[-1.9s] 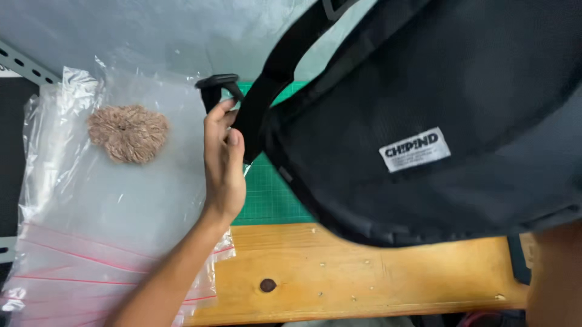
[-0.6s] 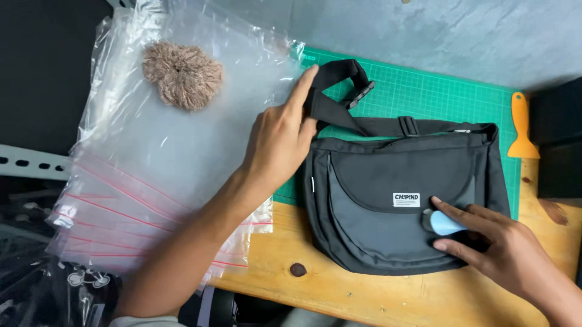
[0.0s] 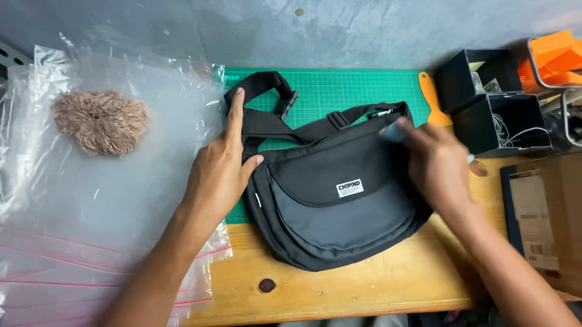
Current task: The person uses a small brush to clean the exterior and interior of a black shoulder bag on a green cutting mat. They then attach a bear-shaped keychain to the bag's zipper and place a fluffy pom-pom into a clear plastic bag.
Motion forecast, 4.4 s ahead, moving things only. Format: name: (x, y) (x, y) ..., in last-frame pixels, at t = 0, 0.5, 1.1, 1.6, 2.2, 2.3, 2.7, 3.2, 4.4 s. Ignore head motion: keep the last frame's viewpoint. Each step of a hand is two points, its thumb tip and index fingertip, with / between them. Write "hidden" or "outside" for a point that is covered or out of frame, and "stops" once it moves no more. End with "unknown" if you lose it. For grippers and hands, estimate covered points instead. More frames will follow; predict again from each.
black shoulder bag: (338, 189) (356, 178) (356, 178) (356, 178) (357, 172) (350, 183) (331, 198) (320, 215) (322, 209)
small light blue brush: (405, 136) (360, 104) (301, 137) (351, 113) (426, 77) (430, 75) (437, 99) stops
left hand: (262, 159)/(238, 92) (260, 134)/(254, 89) (246, 107)/(265, 98) (325, 115)/(311, 122) (342, 207)/(342, 154) (330, 213)/(337, 163) (324, 201)/(320, 177) (341, 188)/(336, 180) (390, 158)/(394, 154)
right hand: (409, 145)/(396, 125) (371, 113)/(362, 90) (306, 149)/(294, 128) (366, 117)/(350, 102) (429, 98)/(424, 85) (430, 99)/(424, 88) (363, 151)/(351, 126) (399, 149)/(417, 157) (397, 175)/(396, 162)

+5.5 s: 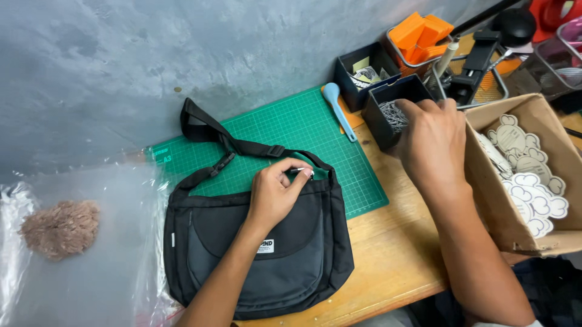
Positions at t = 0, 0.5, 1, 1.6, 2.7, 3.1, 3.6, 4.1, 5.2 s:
silver ball chain: hidden hidden (321, 162) hidden (314, 176) (311, 177) (303, 170) (295, 163) (322, 158)
left hand: (306, 172)/(310, 167) (306, 170)/(308, 173) (302, 173)/(305, 166) (302, 174)/(306, 167) (301, 171)/(305, 167) (303, 170)/(306, 163) (303, 182)/(300, 154) (287, 164)/(280, 148) (320, 182)/(323, 171)
right hand: (414, 130)/(398, 110) (363, 120)/(357, 106) (333, 155)/(330, 152) (305, 196)/(302, 189) (321, 175)/(320, 174) (318, 177)/(314, 173) (317, 178)/(311, 171) (316, 178)/(304, 161) (317, 168)/(314, 168)

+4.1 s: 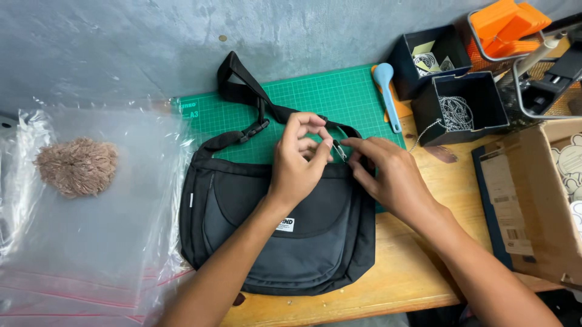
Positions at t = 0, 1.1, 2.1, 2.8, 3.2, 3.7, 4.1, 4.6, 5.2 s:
black shoulder bag: (279, 224) (280, 227) (275, 223) (274, 236) (281, 229) stops
silver ball chain: (335, 145) (370, 146) (375, 168) (374, 162) (360, 149) (356, 146) (358, 148) (359, 148) (359, 161)
bear-shaped keychain tag: hidden hidden hidden outside (467, 149) (403, 152) (393, 176) (386, 173) (387, 177)
left hand: (327, 144)/(322, 126) (360, 171)/(366, 159) (370, 178)/(370, 178) (367, 175)/(369, 175) (355, 160)/(355, 164) (361, 164)/(360, 157) (362, 165)/(364, 157) (363, 165)/(364, 157) (359, 169)/(360, 163)
right hand: (352, 165)/(344, 144) (365, 156)/(362, 155) (558, 244)/(552, 201) outside (497, 156)/(503, 152) (406, 151)/(428, 115) (398, 167)/(391, 156) (387, 167)/(381, 155) (386, 170)/(381, 152)

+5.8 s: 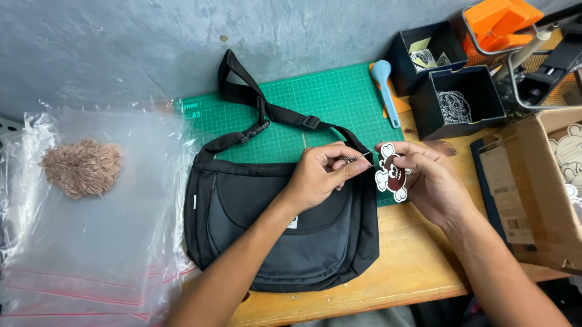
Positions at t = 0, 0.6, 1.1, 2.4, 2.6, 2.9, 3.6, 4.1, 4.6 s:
silver ball chain: (364, 155) (366, 150) (363, 157) (366, 153) (357, 153) (367, 151) (375, 160) stops
bear-shaped keychain tag: (393, 172) (388, 172) (384, 174) (374, 179) (355, 191) (356, 191) stops
left hand: (365, 166)/(366, 158) (364, 165)/(367, 159) (366, 169)/(368, 161) (357, 154)/(363, 149) (352, 149)/(359, 137) (365, 163)/(370, 156) (374, 175)/(372, 173) (370, 173)/(366, 180) (371, 167)/(370, 172)
right hand: (398, 161)/(384, 150) (391, 162)/(377, 151) (388, 163)/(374, 151) (376, 158)/(379, 155) (366, 168)/(368, 164) (380, 157)/(385, 154) (380, 161)/(388, 158) (378, 162)/(386, 158) (377, 160)/(385, 155)

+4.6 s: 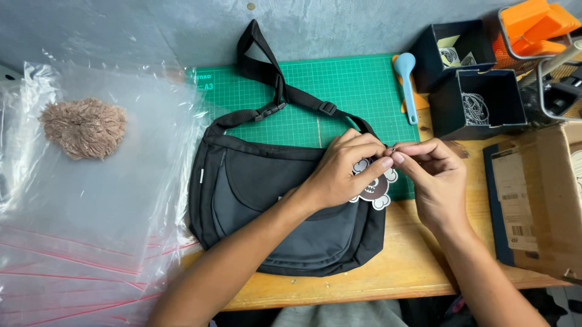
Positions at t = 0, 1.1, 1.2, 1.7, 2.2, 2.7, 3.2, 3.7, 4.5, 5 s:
silver ball chain: (392, 152) (382, 157) (382, 161) (371, 159) (377, 152) (379, 150) (376, 157) (374, 154) (385, 154) (384, 152)
bear-shaped keychain tag: (374, 184) (361, 179) (361, 180) (358, 175) (357, 172) (359, 170) (358, 172) (360, 182) (363, 183) (359, 187)
left hand: (389, 160)/(386, 166) (382, 159)/(374, 169) (384, 160)/(378, 163) (372, 162)/(365, 163) (377, 148)/(380, 145) (370, 154)/(379, 156) (369, 153)/(372, 154) (364, 147)/(358, 160) (380, 148)/(388, 146) (379, 148)/(393, 142)
right hand: (394, 154)/(403, 150) (389, 147)/(388, 147) (387, 145)/(386, 146) (377, 156)/(379, 160) (379, 154)/(381, 155) (383, 152)/(382, 148) (383, 154)/(381, 153) (378, 154)/(376, 155) (389, 152)/(390, 152) (387, 151)/(388, 152)

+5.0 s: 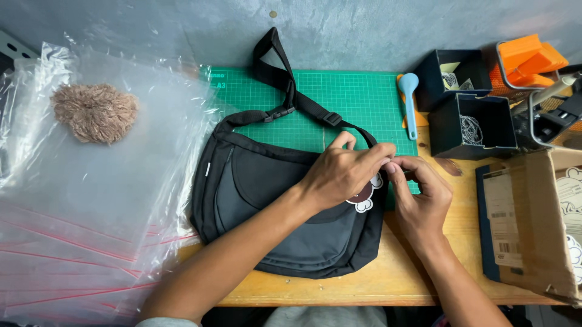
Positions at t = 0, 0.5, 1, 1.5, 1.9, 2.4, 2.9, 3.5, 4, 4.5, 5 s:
black shoulder bag: (287, 208) (287, 208) (287, 208) (287, 208) (287, 208) (287, 208) (287, 208) (310, 206) (309, 214) (271, 207) (276, 205)
silver ball chain: (388, 161) (386, 161) (390, 162) (392, 158) (360, 164) stops
bear-shaped keychain tag: (362, 192) (357, 195) (353, 198) (362, 188) (350, 187) stops
left hand: (384, 156)/(398, 151) (384, 157)/(391, 150) (385, 159)/(390, 155) (383, 154)/(389, 151) (381, 121)/(394, 133) (383, 180)/(371, 167) (255, 229)/(254, 207) (260, 125)/(256, 113) (227, 107)/(235, 104) (130, 68)/(136, 91) (133, 83)/(138, 71)
right hand: (390, 161)/(390, 162) (391, 160)/(390, 165) (398, 157)/(396, 166) (394, 159)/(393, 160) (370, 171)/(378, 147) (352, 201)/(352, 180) (342, 225)/(328, 186) (341, 131)/(340, 111) (333, 111)/(332, 106) (409, 88)/(411, 83) (439, 77)/(435, 88)

